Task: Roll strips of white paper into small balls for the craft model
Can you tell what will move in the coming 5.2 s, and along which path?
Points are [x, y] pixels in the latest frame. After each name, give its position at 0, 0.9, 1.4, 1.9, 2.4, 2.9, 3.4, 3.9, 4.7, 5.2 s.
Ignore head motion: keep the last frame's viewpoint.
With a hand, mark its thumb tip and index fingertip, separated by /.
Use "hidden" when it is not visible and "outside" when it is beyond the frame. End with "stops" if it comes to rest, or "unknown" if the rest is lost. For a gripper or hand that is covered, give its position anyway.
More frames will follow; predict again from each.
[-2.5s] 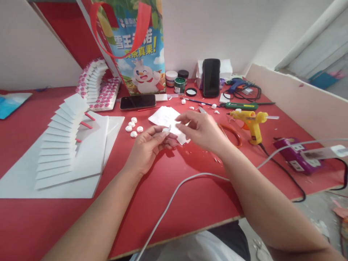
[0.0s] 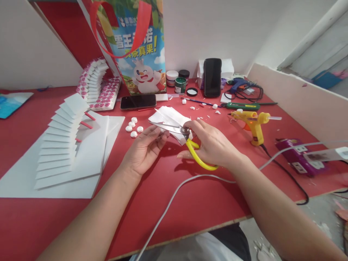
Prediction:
scissors with yellow and red handles: [189, 138] [185, 142] [196, 128] [199, 126] [186, 138] [186, 139] [185, 141] [196, 127] [211, 127] [194, 137]
left hand: [162, 129]/[159, 127] [164, 131]/[162, 128] [167, 132]/[165, 122] [165, 130]/[160, 123] [163, 130]/[158, 122] [165, 130]/[161, 126] [163, 129]/[160, 127] [164, 128]/[163, 122] [168, 134]/[170, 127] [164, 129]/[161, 124]
right hand: [175, 155]/[184, 131] [172, 156]/[181, 136] [181, 132]/[192, 127] [183, 135]/[195, 124] [171, 151]/[183, 132] [171, 151]/[182, 134] [174, 146]/[183, 135] [185, 131]/[193, 127] [208, 131]/[213, 128] [180, 150]/[189, 129]

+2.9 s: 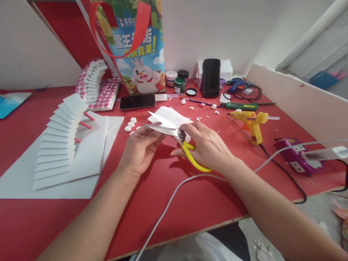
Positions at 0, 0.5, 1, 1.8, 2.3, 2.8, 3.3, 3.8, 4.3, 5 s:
scissors with yellow and red handles: [185, 139] [185, 141] [195, 127] [210, 127] [194, 136] [187, 140] [194, 133] [215, 122] [213, 123] [213, 125]
left hand: [164, 130]/[160, 126] [162, 129]/[159, 127] [163, 128]/[162, 122] [167, 133]/[169, 127] [164, 129]/[160, 124] [167, 132]/[161, 126] [166, 132]/[163, 125] [164, 131]/[167, 127] [163, 129]/[165, 127] [157, 126]/[158, 125]
right hand: [171, 151]/[181, 134] [173, 146]/[182, 134] [184, 131]/[192, 127] [207, 131]/[212, 128] [179, 150]/[188, 129] [174, 154]/[182, 133] [179, 136]/[189, 129] [214, 126]/[217, 122] [206, 120]/[207, 117] [209, 104]/[208, 121]

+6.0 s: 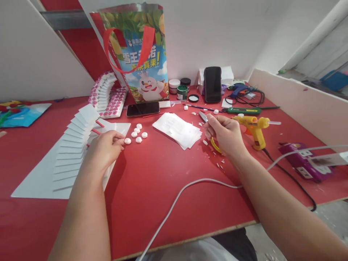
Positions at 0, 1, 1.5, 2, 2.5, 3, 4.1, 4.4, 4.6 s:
small rolled white paper ball: [128, 141] [128, 141] [125, 137] [130, 137] [134, 138] [131, 138] [131, 133] [131, 135] [144, 131]
left hand: [128, 140]/[124, 139] [123, 136]/[127, 135] [121, 134]/[124, 130] unknown
right hand: [206, 112]/[208, 128] [181, 144]/[181, 137] [182, 143]/[186, 143] stops

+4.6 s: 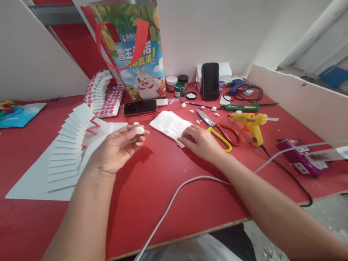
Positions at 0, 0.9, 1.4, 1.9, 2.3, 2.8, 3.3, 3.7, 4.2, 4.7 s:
small rolled white paper ball: [140, 130] [171, 134] [163, 138] [131, 138] stops
thin white paper sheet: [173, 126] [173, 126] [173, 126] [173, 126] [173, 126] [173, 126] [174, 126] [175, 126] [192, 106] [176, 133]
left hand: [142, 131]/[142, 129] [137, 125]/[130, 117] [163, 137]/[163, 135] [135, 140]/[132, 140] [125, 136]/[125, 132] [158, 133]/[164, 127] [164, 136]/[167, 133] [170, 139]/[174, 138] [175, 139]/[177, 139] [159, 121]/[172, 129]
right hand: [180, 139]/[183, 140] [173, 140]/[174, 134] [169, 145]/[168, 136] [180, 134]/[177, 125] [182, 133]/[178, 124] [177, 141]/[179, 133] [183, 135]/[182, 138] [185, 135]/[184, 137] [203, 117]/[204, 122] [188, 127]/[189, 131]

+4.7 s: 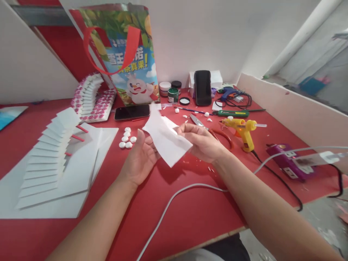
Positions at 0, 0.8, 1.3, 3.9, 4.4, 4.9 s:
thin white paper sheet: [167, 139] [170, 147] [174, 144] [183, 138] stops
left hand: [149, 127]/[164, 134] [158, 136]/[156, 140] [155, 137]/[156, 136] unknown
right hand: [179, 133]/[181, 137] [169, 142]/[171, 137] [179, 134]/[177, 131] unknown

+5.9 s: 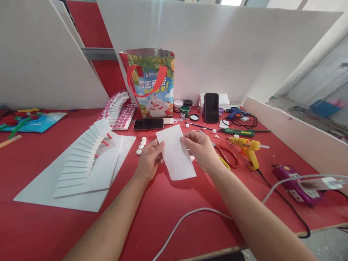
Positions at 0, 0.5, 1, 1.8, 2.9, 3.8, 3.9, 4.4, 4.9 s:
thin white paper sheet: [176, 153] [170, 147] [182, 156] [184, 154] [183, 157] [187, 163] [188, 164] [185, 162] [187, 170]
left hand: [164, 138]/[166, 146] [169, 142]/[169, 147] [176, 149]/[177, 153] [168, 146]/[170, 144] [174, 148]/[174, 147] [171, 154]/[169, 158] [171, 154]/[170, 159] [171, 154]/[173, 150] [180, 156]/[176, 156]
right hand: [181, 137]/[183, 142] [174, 152]/[171, 153] [177, 150]/[184, 150] [184, 147]/[181, 143] [177, 154]/[182, 149] [183, 142]/[174, 150] [177, 149]/[169, 159] [172, 164]/[172, 164] [172, 159]/[172, 160]

